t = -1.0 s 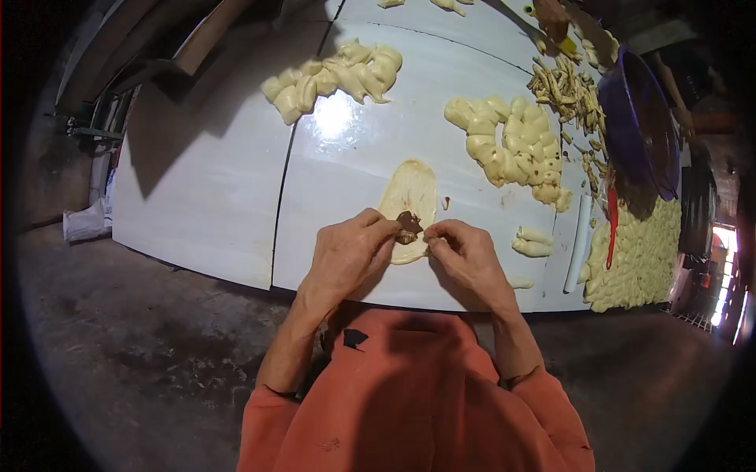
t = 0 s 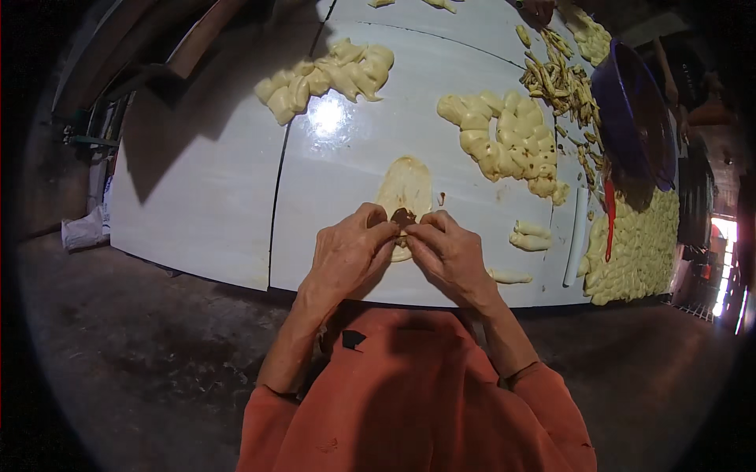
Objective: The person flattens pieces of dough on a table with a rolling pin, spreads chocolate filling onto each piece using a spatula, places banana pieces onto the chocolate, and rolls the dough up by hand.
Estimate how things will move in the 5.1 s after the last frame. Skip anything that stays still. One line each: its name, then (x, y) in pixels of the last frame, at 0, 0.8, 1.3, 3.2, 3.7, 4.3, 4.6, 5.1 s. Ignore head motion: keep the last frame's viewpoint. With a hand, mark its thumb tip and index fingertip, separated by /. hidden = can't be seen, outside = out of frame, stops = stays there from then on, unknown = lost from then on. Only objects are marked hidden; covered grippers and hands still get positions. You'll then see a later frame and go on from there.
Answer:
flattened dough with chocolate filling: (404, 206) (404, 205) (405, 204) (407, 194) (410, 184) (411, 174) (410, 170) (413, 158)
left hand: (393, 239)/(397, 224) (379, 219)/(373, 214) (385, 240)/(386, 226) (394, 215)/(400, 166) (381, 206)/(390, 179) (384, 193)/(397, 174) (384, 182)/(395, 160) (397, 162)/(400, 147)
right hand: (413, 241)/(412, 226) (422, 230)/(422, 220) (412, 239)/(415, 223) (414, 218)/(424, 171) (427, 213)/(428, 183) (429, 200)/(429, 177) (432, 188)/(429, 165) (430, 171)/(427, 151)

